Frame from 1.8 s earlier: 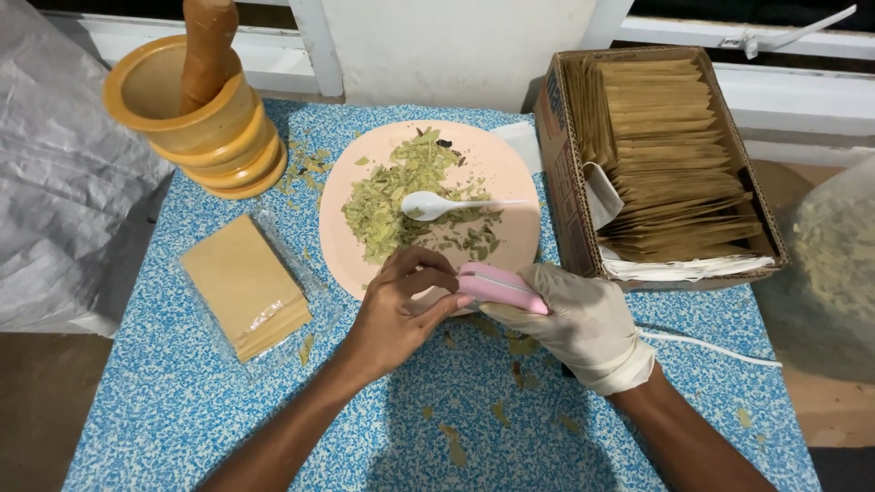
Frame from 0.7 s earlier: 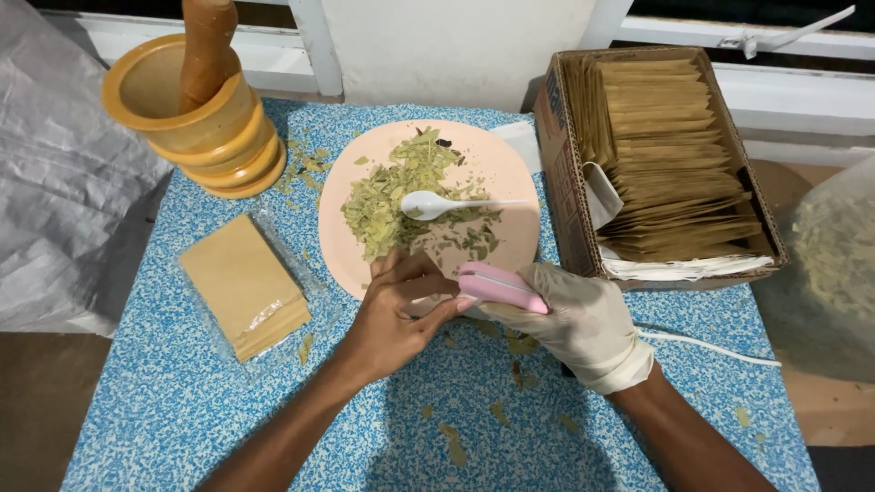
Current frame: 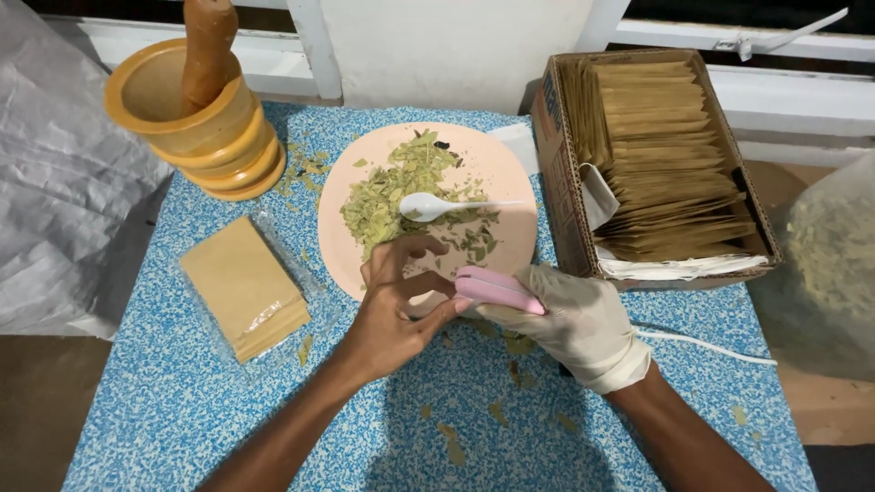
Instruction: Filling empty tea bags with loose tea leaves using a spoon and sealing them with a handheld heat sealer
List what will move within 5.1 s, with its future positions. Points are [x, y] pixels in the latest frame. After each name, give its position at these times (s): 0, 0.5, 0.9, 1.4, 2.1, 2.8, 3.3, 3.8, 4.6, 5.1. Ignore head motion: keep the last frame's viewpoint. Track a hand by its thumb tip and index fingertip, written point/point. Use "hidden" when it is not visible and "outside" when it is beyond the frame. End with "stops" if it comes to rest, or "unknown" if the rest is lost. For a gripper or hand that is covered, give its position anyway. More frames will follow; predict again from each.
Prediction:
pink handheld heat sealer: [500, 291] [502, 289] [606, 356] [688, 371] [685, 387] stops
white filled tea bag: [435, 302] [439, 298] [468, 291] [464, 282] [464, 283] [455, 259] [462, 271] [455, 289] [416, 215] [405, 213]
left hand: [462, 302]/[451, 300] [453, 301]/[440, 300] [458, 299]/[455, 285] [453, 293]/[450, 277] [453, 290]/[450, 279] [441, 268]/[433, 265] [453, 291]/[433, 244] [456, 299]/[459, 298] [419, 227]/[419, 222] [402, 218]/[405, 219]
right hand: [491, 307]/[524, 299] [500, 311]/[512, 298] [568, 389]/[593, 296] [673, 379]/[648, 338] [606, 370]/[644, 301] [441, 283]/[452, 244] [452, 285]/[468, 278] [462, 286]/[476, 301] [360, 335]/[355, 334] [336, 332]/[327, 312]

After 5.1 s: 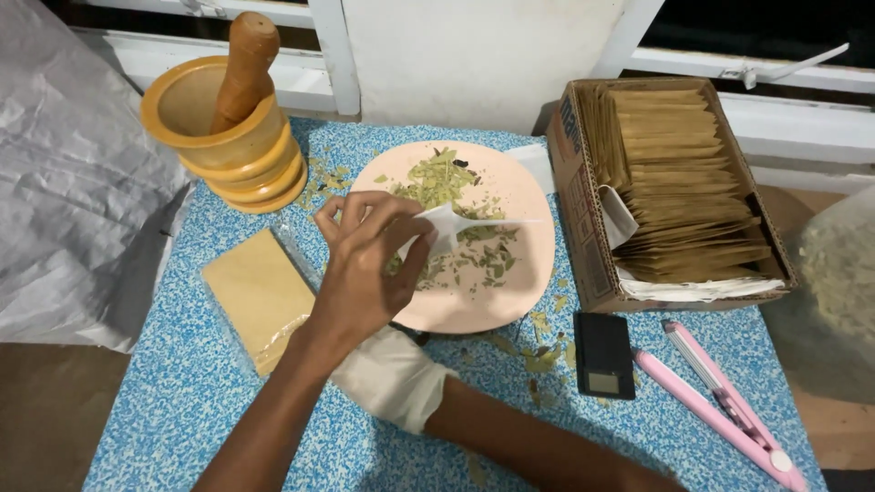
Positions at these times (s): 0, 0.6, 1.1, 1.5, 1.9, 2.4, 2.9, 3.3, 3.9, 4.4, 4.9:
white filled tea bag: [431, 231] [435, 233] [426, 231] [414, 228] [404, 228] [419, 245] [443, 272] [450, 265] [447, 267] [452, 274] [463, 280]
brown paper envelope: [260, 291] [260, 291] [258, 294] [264, 307] [391, 343] [473, 310] [493, 321] [478, 314] [467, 320] [468, 323] [481, 327]
left hand: [427, 235]/[430, 236] [432, 242]/[437, 241] [418, 236]/[421, 236] [409, 233]/[410, 239] [400, 231]/[403, 235] [421, 248]/[418, 249] [457, 280]/[453, 279] [454, 277]/[453, 280] [453, 278]/[451, 282] [456, 281]/[452, 287] [469, 293]/[463, 298]
right hand: [345, 346]/[337, 326] [319, 335]/[315, 322] [332, 341]/[332, 336] [338, 366]/[339, 367] [418, 313]/[406, 298] [488, 270]/[470, 251] [481, 269]/[479, 243] [488, 280]/[485, 264] [483, 281]/[475, 266] [501, 275]/[488, 277] [500, 285]/[485, 280]

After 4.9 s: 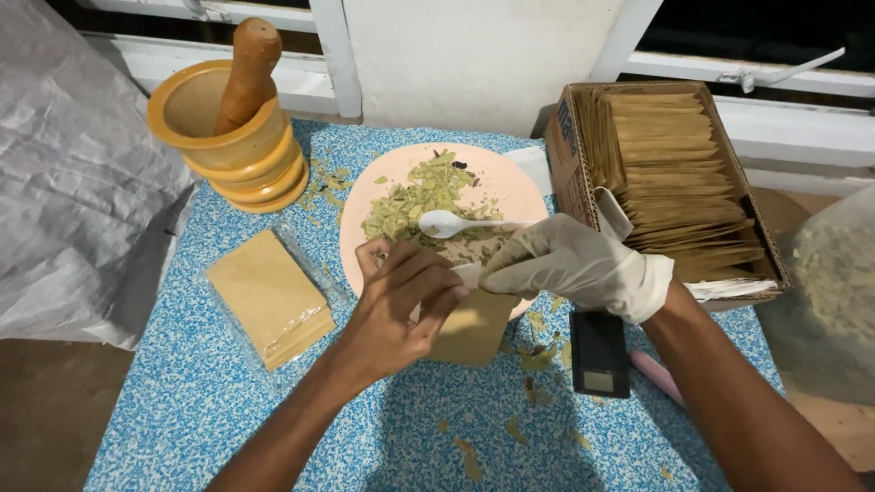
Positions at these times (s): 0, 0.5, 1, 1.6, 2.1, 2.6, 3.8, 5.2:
white filled tea bag: [458, 279] [459, 280] [415, 251] [422, 284] [426, 293] [426, 293] [380, 244] [384, 260]
brown paper envelope: [473, 324] [475, 327] [478, 210] [443, 243] [449, 233] [440, 234] [461, 240] [467, 240]
left hand: [464, 292]/[459, 297] [468, 296]/[462, 296] [435, 254]/[425, 253] [463, 268]/[437, 272] [452, 267]/[445, 280] [441, 270]/[439, 286] [408, 237]/[408, 247] [419, 248]/[411, 254]
right hand: [495, 284]/[481, 279] [494, 293]/[487, 287] [502, 243]/[516, 268] [470, 276]/[475, 278] [477, 273]/[476, 276] [473, 276]/[464, 266] [503, 258]/[515, 245] [513, 259]/[504, 254]

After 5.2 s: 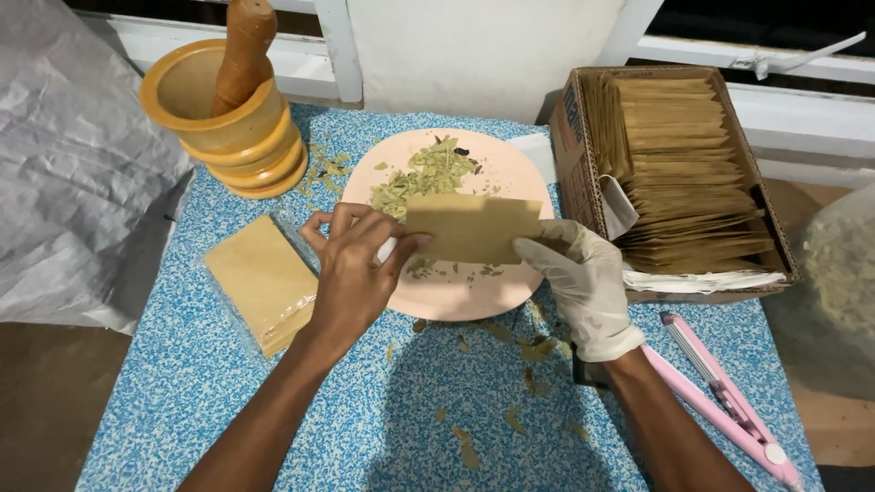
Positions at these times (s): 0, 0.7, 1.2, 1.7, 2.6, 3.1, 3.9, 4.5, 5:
brown paper envelope: [472, 230] [481, 229] [481, 231] [485, 229] [476, 246] [479, 240] [482, 237] [486, 242] [491, 249]
left hand: [422, 238]/[414, 243] [428, 236]/[421, 241] [431, 244]/[419, 243] [428, 239]/[423, 237] [415, 228]/[417, 229] [421, 240]/[420, 237] [427, 241]/[422, 244] [432, 247]/[427, 252] [433, 251]/[427, 253]
right hand: [518, 250]/[509, 244] [533, 243]/[537, 231] [544, 244]/[542, 223] [538, 235]/[528, 226] [517, 253]/[501, 252] [520, 258]/[512, 236] [542, 264]/[532, 249] [550, 280]/[534, 264] [558, 287]/[535, 273]

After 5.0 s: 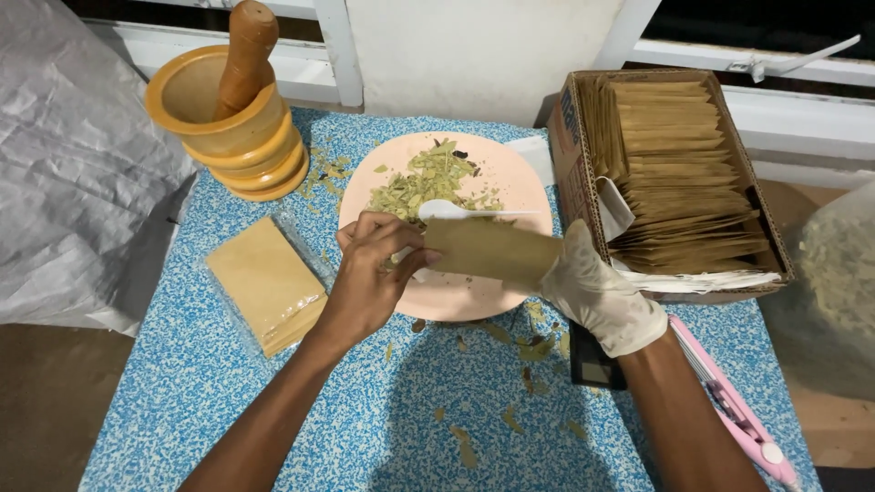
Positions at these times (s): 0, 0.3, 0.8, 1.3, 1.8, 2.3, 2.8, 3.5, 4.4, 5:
brown paper envelope: [492, 251] [491, 250] [493, 253] [485, 260] [485, 261] [489, 262] [498, 249] [506, 240] stops
right hand: [559, 289]/[536, 275] [564, 291]/[536, 279] [581, 301]/[540, 291] [594, 306]/[541, 300] [604, 299]/[541, 299] [614, 234]/[535, 248] [615, 223]/[529, 244] [611, 200]/[515, 215] [625, 196]/[523, 210] [618, 212]/[538, 235]

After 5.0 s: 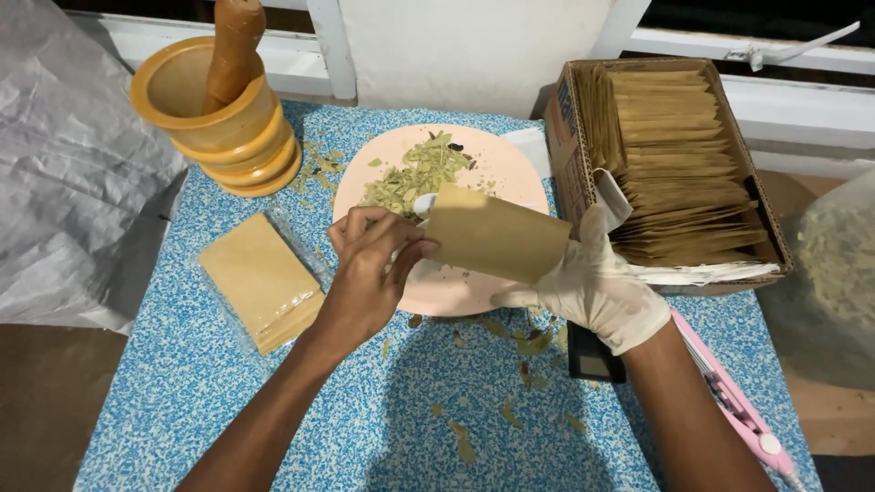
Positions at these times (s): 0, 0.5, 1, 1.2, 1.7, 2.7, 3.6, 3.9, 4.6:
white filled tea bag: [395, 254] hidden hidden hidden hidden hidden [385, 197] [392, 191] [343, 173]
brown paper envelope: [496, 235] [500, 235] [500, 235] [500, 235] [500, 235] [502, 237] [467, 236] [456, 240] [470, 237]
left hand: [430, 245]/[431, 247] [436, 246]/[435, 251] [437, 248]/[435, 251] [436, 248]/[434, 253] [437, 250]/[433, 254] [437, 249]/[435, 254] [449, 248]/[397, 191] [475, 279]/[406, 194] [422, 231]/[351, 169]
right hand: [611, 204]/[531, 228] [616, 185]/[520, 214] [609, 185]/[516, 210] [609, 187]/[516, 210] [602, 188]/[511, 207] [588, 187]/[501, 201] [590, 219]/[476, 215] [586, 225]/[479, 217] [577, 215]/[480, 212]

